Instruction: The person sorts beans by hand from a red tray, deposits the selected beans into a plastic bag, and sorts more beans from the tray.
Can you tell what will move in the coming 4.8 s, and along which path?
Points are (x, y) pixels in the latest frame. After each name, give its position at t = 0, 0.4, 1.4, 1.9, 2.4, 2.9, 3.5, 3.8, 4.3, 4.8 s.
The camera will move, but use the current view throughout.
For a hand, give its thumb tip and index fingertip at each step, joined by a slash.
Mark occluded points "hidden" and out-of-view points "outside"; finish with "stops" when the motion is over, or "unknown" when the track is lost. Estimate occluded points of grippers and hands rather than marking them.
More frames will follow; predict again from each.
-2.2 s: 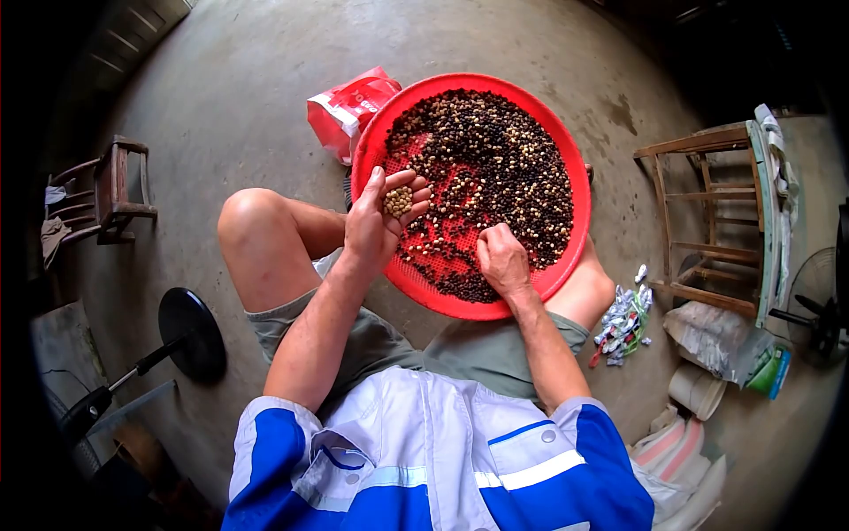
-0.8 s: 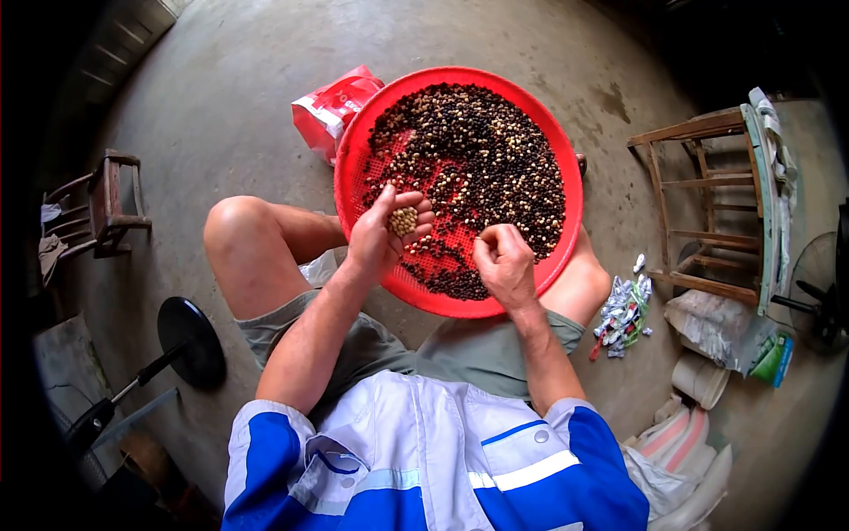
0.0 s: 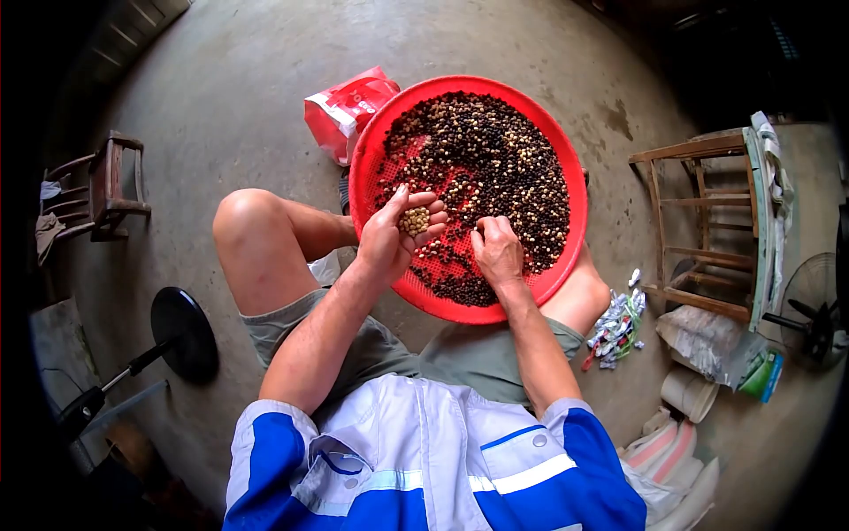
handful of pale beans: (415, 220) (410, 217) (408, 214) (407, 214) (408, 218) (409, 215) (404, 210) (396, 207) (407, 213) (411, 214)
left hand: (400, 187)/(432, 196) (394, 183)/(427, 191) (392, 180)/(425, 188) (390, 181)/(425, 188) (391, 182)/(427, 189) (388, 183)/(423, 189) (384, 178)/(419, 180) (383, 181)/(409, 180) (392, 184)/(424, 183) (396, 186)/(430, 186)
right hand: (477, 230)/(481, 225) (477, 228)/(481, 228) (443, 244)/(447, 238) (433, 244)/(433, 241) (427, 220)/(426, 206) (443, 237)/(444, 220) (419, 264)/(423, 257) (453, 247)/(455, 243) (460, 233)/(462, 228) (435, 218)/(435, 205)

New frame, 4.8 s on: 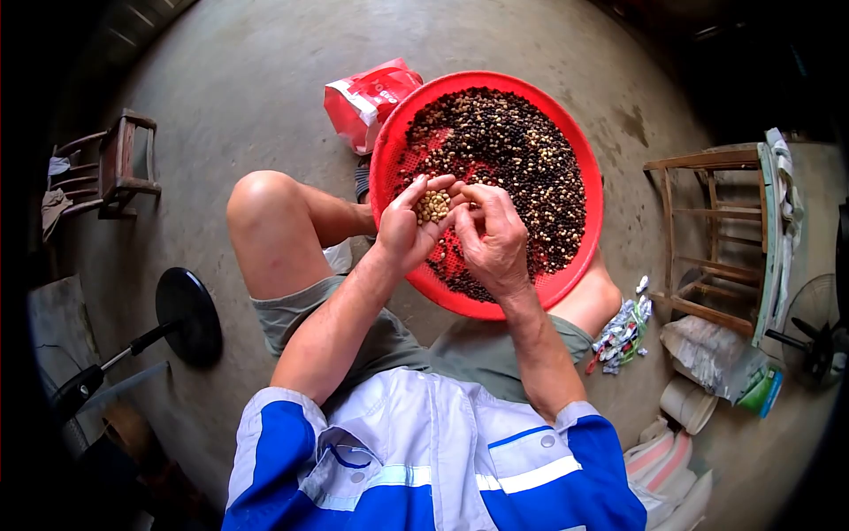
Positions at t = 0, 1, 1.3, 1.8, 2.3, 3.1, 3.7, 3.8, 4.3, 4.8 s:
handful of pale beans: (432, 206) (424, 198) (423, 197) (430, 203) (420, 195) (419, 193) (426, 199) stops
left hand: (419, 176)/(453, 179) (410, 169)/(441, 169) (410, 168)/(440, 169) (417, 172)/(448, 176) (407, 167)/(436, 166) (405, 166)/(436, 165) (411, 169)/(443, 171) stops
right hand: (460, 210)/(461, 197) (443, 247)/(450, 243) (446, 244)/(452, 241) (459, 207)/(465, 192) (432, 245)/(438, 243) (428, 246)/(432, 240) (455, 206)/(460, 190) (456, 219)/(460, 208) (425, 254)/(430, 247) (470, 204)/(476, 189)

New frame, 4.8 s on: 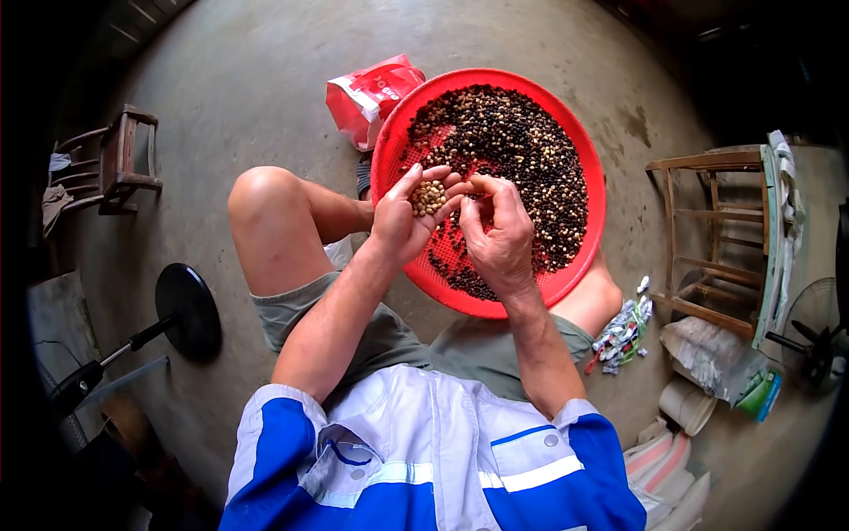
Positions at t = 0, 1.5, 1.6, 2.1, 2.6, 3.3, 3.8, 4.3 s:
right hand: (472, 201)/(478, 186) (464, 216)/(465, 186) (450, 235)/(444, 207) (488, 269)/(484, 254) (458, 228)/(459, 223) (454, 231)/(457, 223) (455, 232)/(461, 225) (478, 217)/(484, 219)

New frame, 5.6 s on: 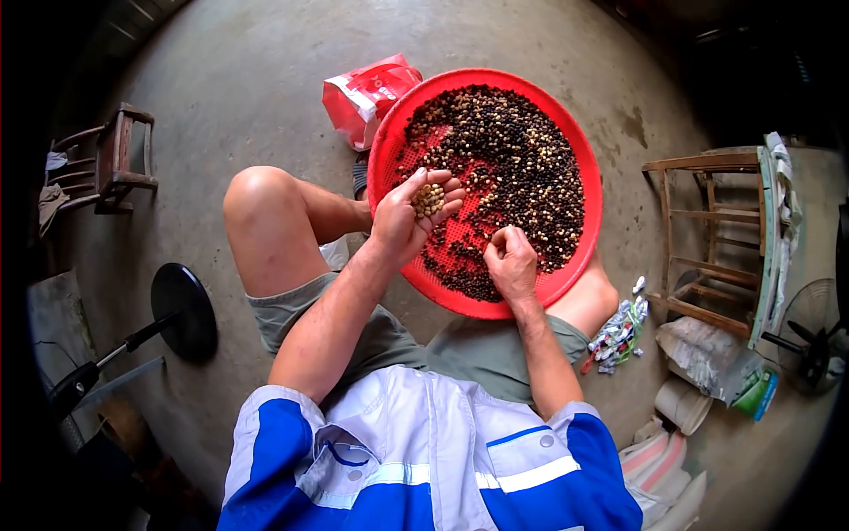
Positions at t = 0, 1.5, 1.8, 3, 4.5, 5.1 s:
handful of pale beans: hidden (420, 190) (409, 186) (434, 205) hidden hidden
small translucent plastic bag: (334, 252) (334, 252) (334, 252) (334, 252) (334, 252) (314, 231)
right hand: (493, 243)/(495, 241) (437, 239)/(436, 230) (428, 236)/(434, 236) (477, 221)/(483, 217) (461, 285)/(457, 280) unknown

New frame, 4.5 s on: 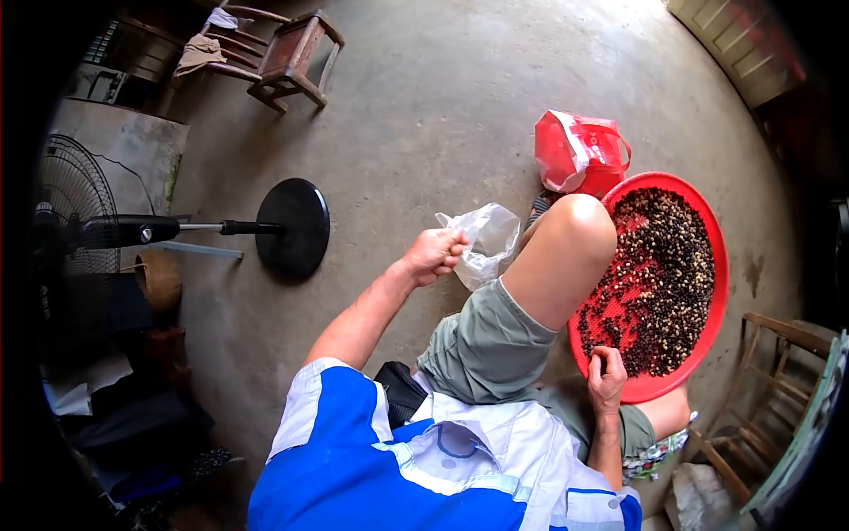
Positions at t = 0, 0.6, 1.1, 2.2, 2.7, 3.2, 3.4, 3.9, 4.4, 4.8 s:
handful of pale beans: hidden hidden (453, 236) hidden (503, 216) (503, 216) (503, 216) (503, 216) (503, 216) hidden
small translucent plastic bag: (484, 243) (478, 237) (453, 255) (485, 224) (495, 217) (490, 214) (489, 216) (500, 219) (493, 227) (479, 221)
left hand: (460, 228)/(465, 242) (497, 244)/(495, 243) (465, 271)/(457, 251) (495, 254)/(507, 224) (510, 244)/(504, 241) (498, 247)/(497, 228) (471, 219)/(453, 199) (473, 227)/(467, 222) (470, 229)/(445, 217) (466, 200)/(450, 188)

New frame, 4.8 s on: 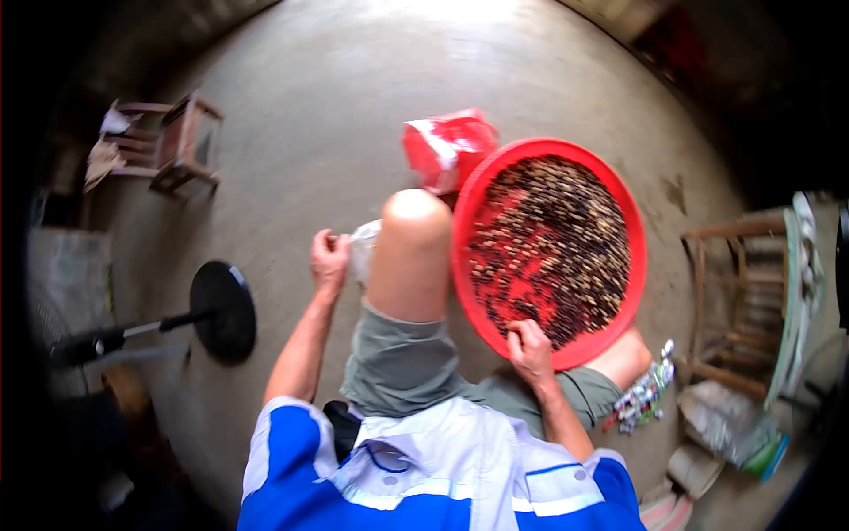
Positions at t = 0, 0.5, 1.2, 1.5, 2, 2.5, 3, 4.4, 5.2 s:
left hand: (346, 237)/(330, 231) (503, 217)/(509, 192) (504, 219)/(511, 213) (518, 231)/(523, 227) (517, 231)/(521, 228) (522, 236)/(527, 234) (523, 238)/(528, 235) (516, 234)/(536, 252) (492, 215)/(511, 218)
right hand: (515, 332)/(512, 329) (517, 322)/(516, 317) (505, 298)/(505, 289) (525, 306)/(526, 299) (501, 288)/(507, 286) (513, 297)/(516, 294) (516, 305)/(521, 302) (550, 273)/(554, 263) (483, 269)/(488, 266)

